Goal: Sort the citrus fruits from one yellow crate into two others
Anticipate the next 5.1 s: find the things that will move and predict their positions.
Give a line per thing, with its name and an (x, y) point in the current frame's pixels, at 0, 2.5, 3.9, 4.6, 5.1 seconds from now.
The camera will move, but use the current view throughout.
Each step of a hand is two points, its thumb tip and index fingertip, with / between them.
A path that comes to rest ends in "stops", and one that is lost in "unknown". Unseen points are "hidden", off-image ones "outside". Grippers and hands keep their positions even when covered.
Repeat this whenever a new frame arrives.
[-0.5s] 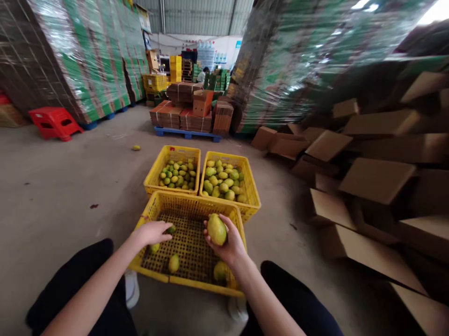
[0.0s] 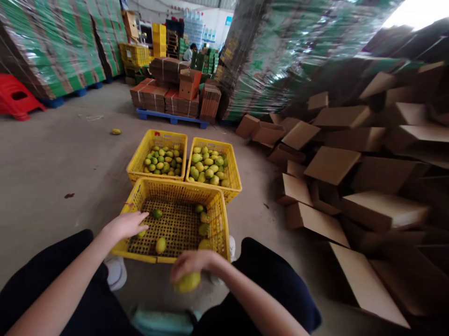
oblong yellow-green citrus fruit: (142, 231) (168, 227) hidden (213, 212) (198, 195)
round yellow-green citrus fruit: (203, 230) (203, 230) (206, 225) (192, 191) (165, 190)
left hand: (146, 225)/(146, 213) (168, 227)/(168, 225) (207, 235)/(201, 227) (186, 188)/(187, 197) (169, 198)/(166, 183)

